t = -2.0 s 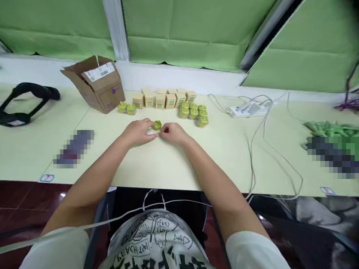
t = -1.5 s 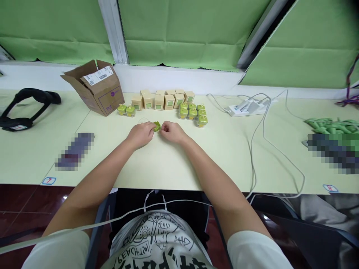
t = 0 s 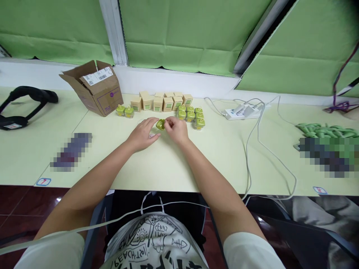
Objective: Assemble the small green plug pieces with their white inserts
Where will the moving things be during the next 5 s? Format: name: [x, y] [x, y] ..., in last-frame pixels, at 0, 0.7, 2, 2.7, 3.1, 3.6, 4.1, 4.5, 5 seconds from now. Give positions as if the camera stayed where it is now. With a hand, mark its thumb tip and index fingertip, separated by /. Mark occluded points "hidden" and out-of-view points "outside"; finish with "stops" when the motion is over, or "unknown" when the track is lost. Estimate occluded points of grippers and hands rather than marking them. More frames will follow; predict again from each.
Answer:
green plug piece: [160, 124] [153, 126] [153, 129] stops
left hand: [158, 134]/[160, 120] [152, 130]/[156, 119] [150, 131]/[158, 122] stops
right hand: [166, 122]/[164, 124] [156, 127]/[155, 125] [153, 129]/[151, 130] [154, 129]/[150, 130] [154, 130]/[150, 129] [155, 127]/[150, 124] stops

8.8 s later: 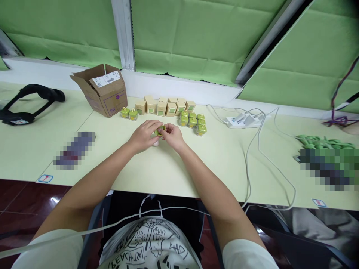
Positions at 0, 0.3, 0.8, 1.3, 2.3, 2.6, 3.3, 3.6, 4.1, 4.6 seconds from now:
green plug piece: [158, 132] [157, 133] [157, 132] [158, 133] [150, 124] [151, 126] [152, 132] [151, 133] stops
white insert: [156, 143] [156, 143] [156, 143] [156, 143] [156, 136] [161, 128] [158, 130] [157, 130] [155, 131] [154, 132]
left hand: [158, 136]/[164, 126] [158, 136]/[164, 126] [159, 135]/[164, 126] [159, 136]/[164, 127] [151, 128]/[154, 117] [150, 130]/[156, 119] [157, 134]/[160, 126] [157, 134]/[159, 127] [156, 135]/[156, 129] [156, 135]/[157, 130]
right hand: [157, 129]/[161, 131] [157, 130]/[160, 132] [158, 131]/[159, 133] [159, 132]/[159, 133] [152, 140]/[154, 137] [156, 129]/[161, 125] [155, 130]/[155, 127] [153, 131]/[155, 127] [153, 133]/[155, 129] [152, 133]/[152, 130]

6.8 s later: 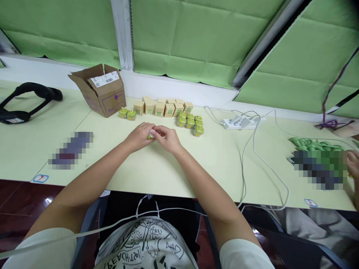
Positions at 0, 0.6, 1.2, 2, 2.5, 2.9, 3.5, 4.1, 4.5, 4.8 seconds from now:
green plug piece: [149, 136] [149, 136] [149, 135] [149, 135] [147, 131] [146, 130] [148, 133] [154, 128] [155, 127] [159, 126]
left hand: [156, 136]/[156, 131] [155, 136]/[157, 130] [155, 135]/[155, 132] [159, 136]/[158, 129] [153, 132]/[153, 124] [154, 131]/[152, 123] [156, 134]/[157, 126] [160, 134]/[157, 122] [157, 134]/[156, 123] [145, 120]/[145, 115]
right hand: [151, 132]/[150, 131] [151, 132]/[152, 131] [151, 131]/[152, 129] [154, 128]/[155, 129] [152, 131]/[152, 133] [155, 130]/[155, 132] [153, 130]/[152, 130] [157, 124]/[154, 128] [157, 125]/[158, 129] [161, 122]/[164, 126]

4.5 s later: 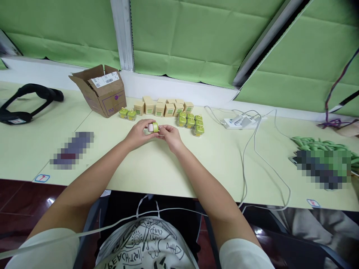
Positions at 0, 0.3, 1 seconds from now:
left hand: [157, 134]/[156, 122] [145, 120]/[145, 115] [156, 140]/[155, 130]

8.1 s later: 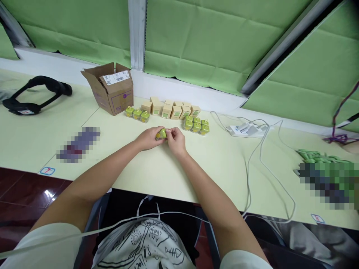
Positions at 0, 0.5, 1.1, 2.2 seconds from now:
green plug piece with white insert: [162, 134] [177, 130] [167, 130] [166, 133]
left hand: [164, 140]/[166, 132] [158, 132]/[156, 124] [166, 134]/[164, 128] [162, 135]/[167, 130]
right hand: [167, 129]/[169, 133] [179, 125]/[179, 129] [169, 126]/[172, 129] [163, 130]/[162, 128]

